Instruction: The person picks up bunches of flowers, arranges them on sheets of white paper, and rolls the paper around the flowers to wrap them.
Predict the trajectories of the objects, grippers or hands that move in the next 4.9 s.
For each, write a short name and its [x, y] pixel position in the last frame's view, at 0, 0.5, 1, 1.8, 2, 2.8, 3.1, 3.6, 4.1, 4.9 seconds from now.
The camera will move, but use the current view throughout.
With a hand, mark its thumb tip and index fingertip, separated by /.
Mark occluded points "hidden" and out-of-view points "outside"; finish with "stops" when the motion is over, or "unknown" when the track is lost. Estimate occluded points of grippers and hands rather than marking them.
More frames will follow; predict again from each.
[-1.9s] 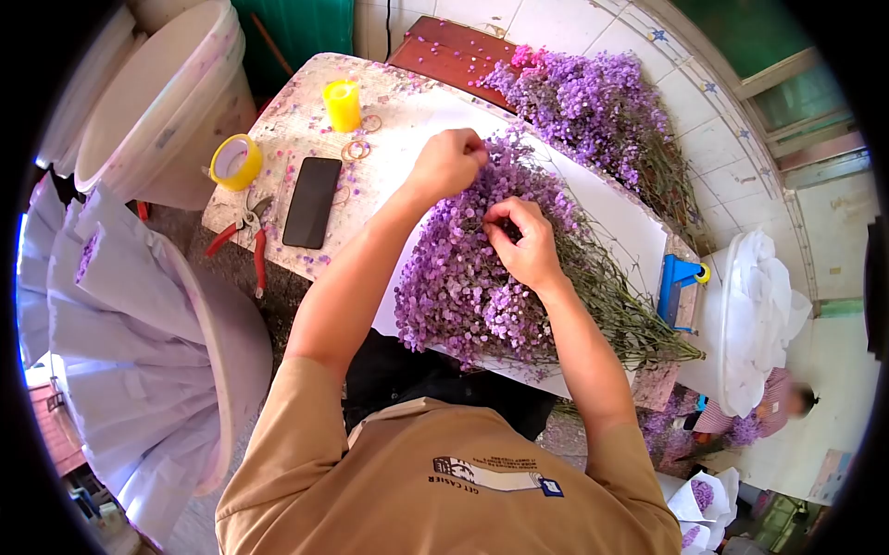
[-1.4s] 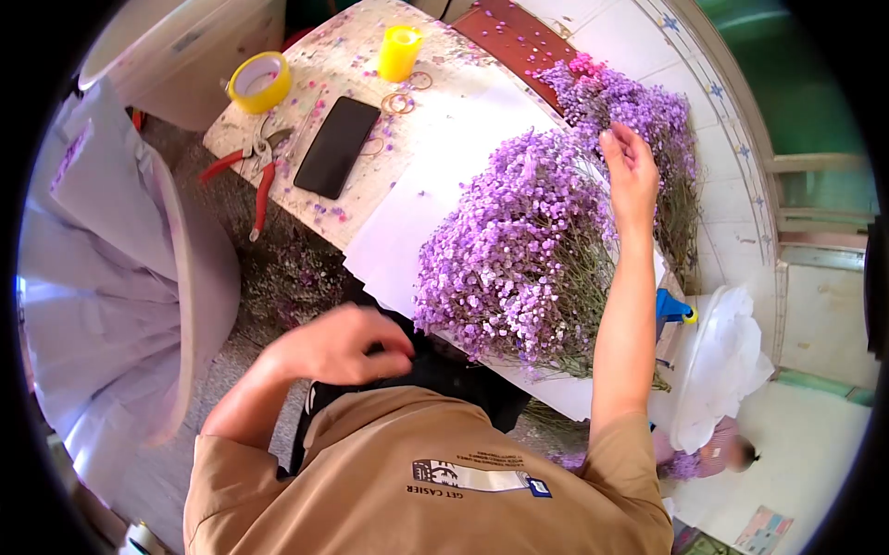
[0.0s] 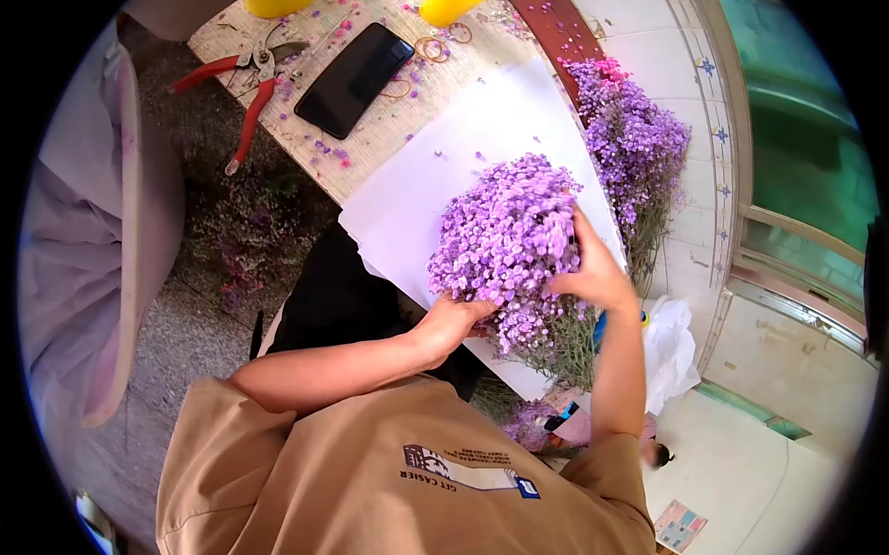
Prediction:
bunch of purple flowers: [517, 264] [514, 245] [516, 254] [507, 255] [511, 267] [503, 264] [504, 265] [503, 267] [473, 250] [482, 296]
sheet of white wrapping paper: [458, 166] [458, 166] [458, 166] [458, 166] [458, 166] [458, 166] [458, 166] [458, 166] [480, 138] [577, 259]
left hand: [499, 295]/[497, 283] [519, 278]/[517, 267] [505, 268]/[508, 266] [501, 304]/[490, 291] [447, 329]/[451, 319] [465, 211]/[470, 204] [461, 213]/[467, 209] [409, 354]/[404, 343] [438, 338]/[438, 327] [472, 320]/[473, 302]
right hand: [541, 278]/[561, 196] [526, 227]/[553, 191] [536, 202]/[548, 177] [492, 284]/[527, 216] [507, 266]/[533, 211] [495, 273]/[529, 215] [495, 273]/[533, 213] [497, 272]/[528, 211] [479, 267]/[506, 193] [463, 289]/[453, 252]

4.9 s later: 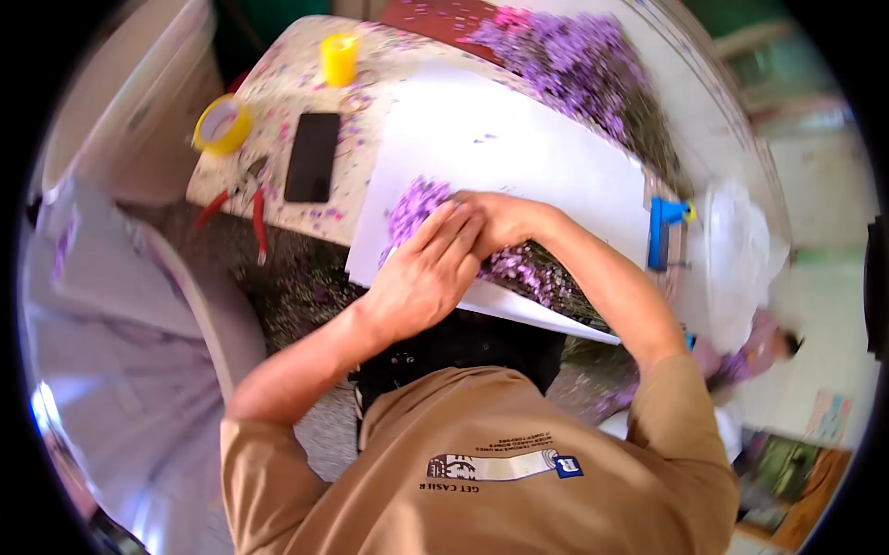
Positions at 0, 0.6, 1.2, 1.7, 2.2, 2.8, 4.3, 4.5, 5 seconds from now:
bunch of purple flowers: [493, 259] [535, 186] [698, 281] [551, 236] [570, 219] [577, 256] [546, 256] [540, 256] [528, 265]
sheet of white wrapping paper: [507, 180] [557, 247] [526, 209] [527, 240] [551, 227] [538, 250] [545, 252] [539, 255] [536, 266]
left hand: [465, 275]/[458, 261] [478, 188]/[468, 183] [465, 194]/[518, 144] [459, 239]/[496, 185] [479, 215]/[523, 158] [487, 217]/[502, 187] [515, 281]/[550, 219] [514, 279]/[549, 225] [525, 296]/[544, 243]
right hand: [470, 261]/[450, 237] [507, 278]/[517, 195] [562, 242]/[547, 169] [544, 261]/[530, 206] [558, 227]/[528, 195] [552, 249]/[536, 206] [566, 278]/[581, 209] [561, 285]/[552, 212] [552, 298]/[552, 218]

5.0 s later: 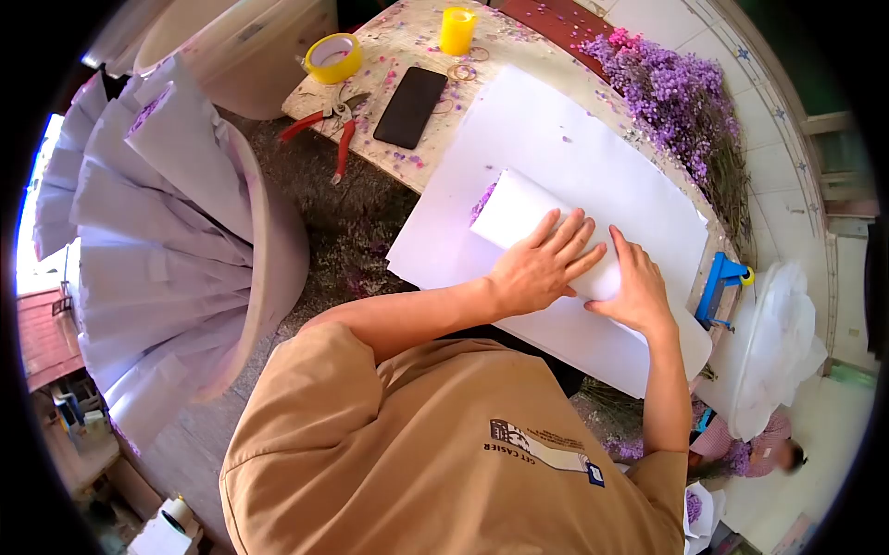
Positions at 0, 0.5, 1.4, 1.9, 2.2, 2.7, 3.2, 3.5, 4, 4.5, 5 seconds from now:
bunch of purple flowers: [583, 264] [592, 264] [601, 261] [598, 260] [592, 255] [595, 259] [664, 299] stops
sheet of white wrapping paper: [590, 271] [595, 269] [605, 263] [603, 263] [599, 259] [600, 261] [664, 299] stops
left hand: [572, 293]/[605, 245] [577, 288]/[608, 238] [595, 282]/[610, 224] [592, 283]/[608, 225] [593, 287]/[606, 223] [593, 285]/[609, 224] [609, 280]/[631, 232] stops
right hand: [597, 306]/[618, 227] [602, 305]/[620, 225] [632, 317]/[650, 291] [636, 313]/[656, 292] [640, 316]/[654, 291] [628, 303]/[653, 257] [760, 314]/[752, 314] [748, 300]/[735, 310] [748, 306]/[733, 309] [745, 284]/[736, 290] [725, 311]/[720, 318]

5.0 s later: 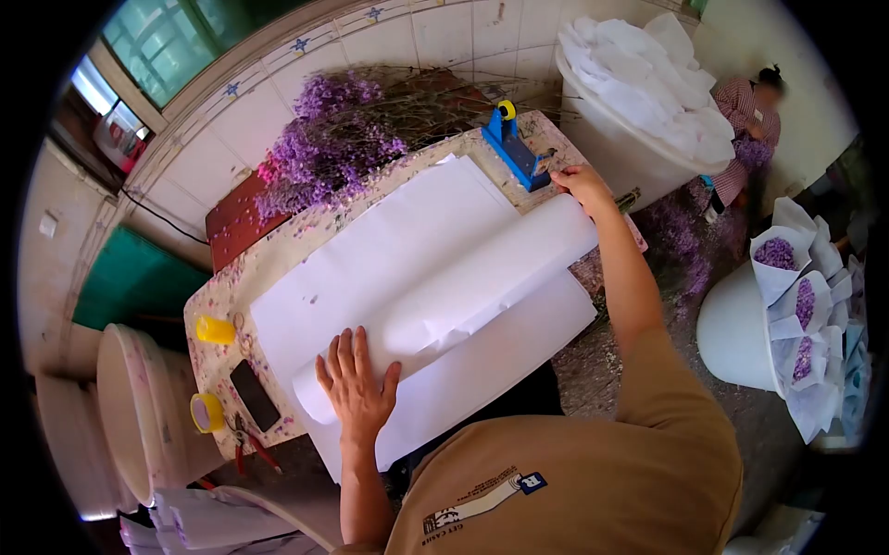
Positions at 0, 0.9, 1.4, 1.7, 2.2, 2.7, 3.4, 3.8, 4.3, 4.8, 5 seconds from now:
bunch of purple flowers: [451, 298] [433, 321] [413, 332] [412, 330] [448, 302] [444, 305] [393, 352] [387, 347] [389, 345] [381, 322] [389, 313]
sheet of white wrapping paper: [451, 298] [433, 321] [409, 330] [409, 331] [444, 305] [442, 305] [393, 352] [387, 347] [396, 342] [381, 322] [394, 317]
left hand: [397, 362]/[361, 329] [391, 365]/[355, 333] [401, 375]/[354, 332] [383, 354]/[352, 331] [369, 350]/[355, 325] [359, 357]/[348, 332] [302, 396]/[310, 395] [300, 394]/[310, 393] [396, 367]/[371, 328] [349, 345]/[347, 307] [392, 327]/[392, 289]
right hand: [552, 173]/[558, 182] [574, 178]/[584, 175] [390, 362]/[407, 370] [433, 363]/[453, 358] [535, 126]/[546, 135] [551, 170]/[556, 177] [313, 392]/[335, 396] [319, 394]/[320, 361] [442, 338]/[400, 301] [445, 306]/[401, 265] [495, 282]/[461, 242]

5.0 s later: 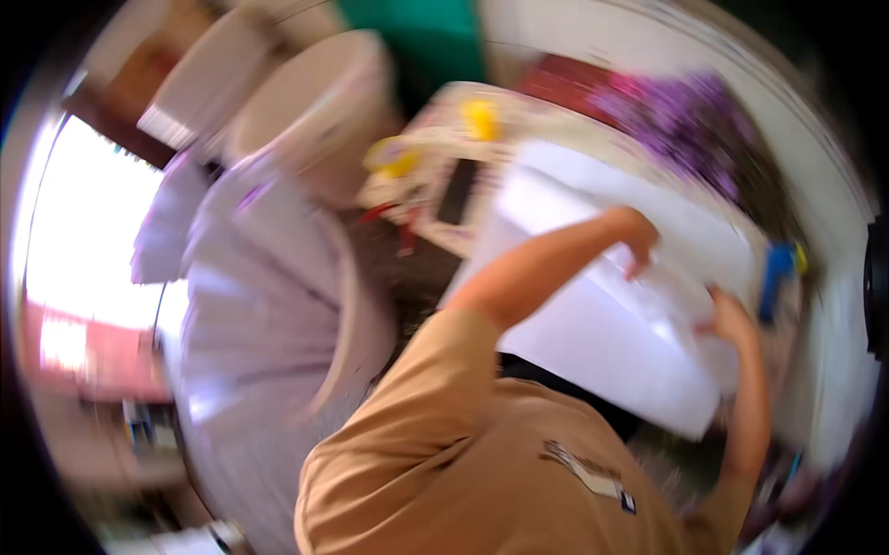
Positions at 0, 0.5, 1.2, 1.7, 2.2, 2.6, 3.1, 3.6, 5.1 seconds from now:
bunch of purple flowers: [625, 264] [648, 300] [685, 289] [664, 296] [720, 287] [742, 293] [736, 308] [698, 289] [674, 332]
sheet of white wrapping paper: [625, 271] [644, 296] [675, 279] [654, 289] [715, 284] [738, 290] [733, 305] [695, 278] [673, 347]
left hand: [623, 275]/[643, 254] [670, 303]/[695, 290] [707, 314]/[729, 320] [702, 351]/[729, 330] [750, 342]/[753, 335] [764, 335]/[762, 329] [764, 359]/[770, 354] [751, 359]/[761, 346] [664, 380]/[667, 314]
right hand: [700, 335]/[709, 287] [712, 352]/[717, 339] [718, 349]/[730, 324] [713, 368]/[722, 347] [801, 295]/[800, 299] [772, 376]/[770, 370] [754, 382]/[750, 381] [766, 337]/[768, 337] [650, 411]/[706, 350]

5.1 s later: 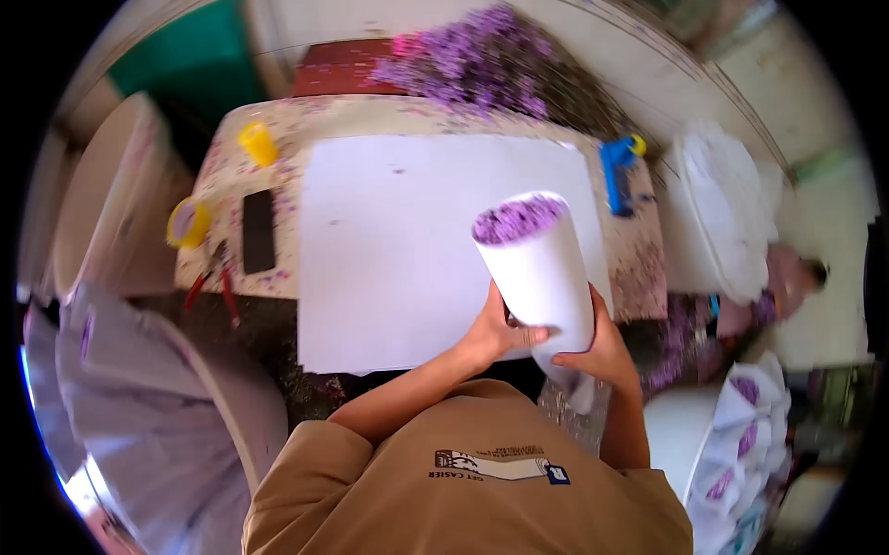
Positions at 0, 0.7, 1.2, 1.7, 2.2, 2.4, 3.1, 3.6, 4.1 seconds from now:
bunch of purple flowers: [539, 277] [571, 278] [150, 331] hidden [147, 464] hidden hidden hidden hidden
sheet of white wrapping paper: [545, 291] [571, 278] [150, 331] hidden [147, 464] hidden hidden hidden hidden
bunch of purple flowers: [674, 340] [674, 340] [674, 340] [674, 340] [674, 340] [674, 340] [674, 340] [653, 320] [697, 318]
left hand: [554, 334]/[523, 264] [565, 390]/[557, 304] unknown
right hand: [554, 362]/[581, 279] [574, 337]/[589, 273] [519, 174]/[503, 107] [485, 222]/[474, 188] [568, 265]/[560, 244] [595, 342]/[585, 343] [550, 359]/[546, 364] [569, 350]/[563, 362] [674, 335]/[669, 331]

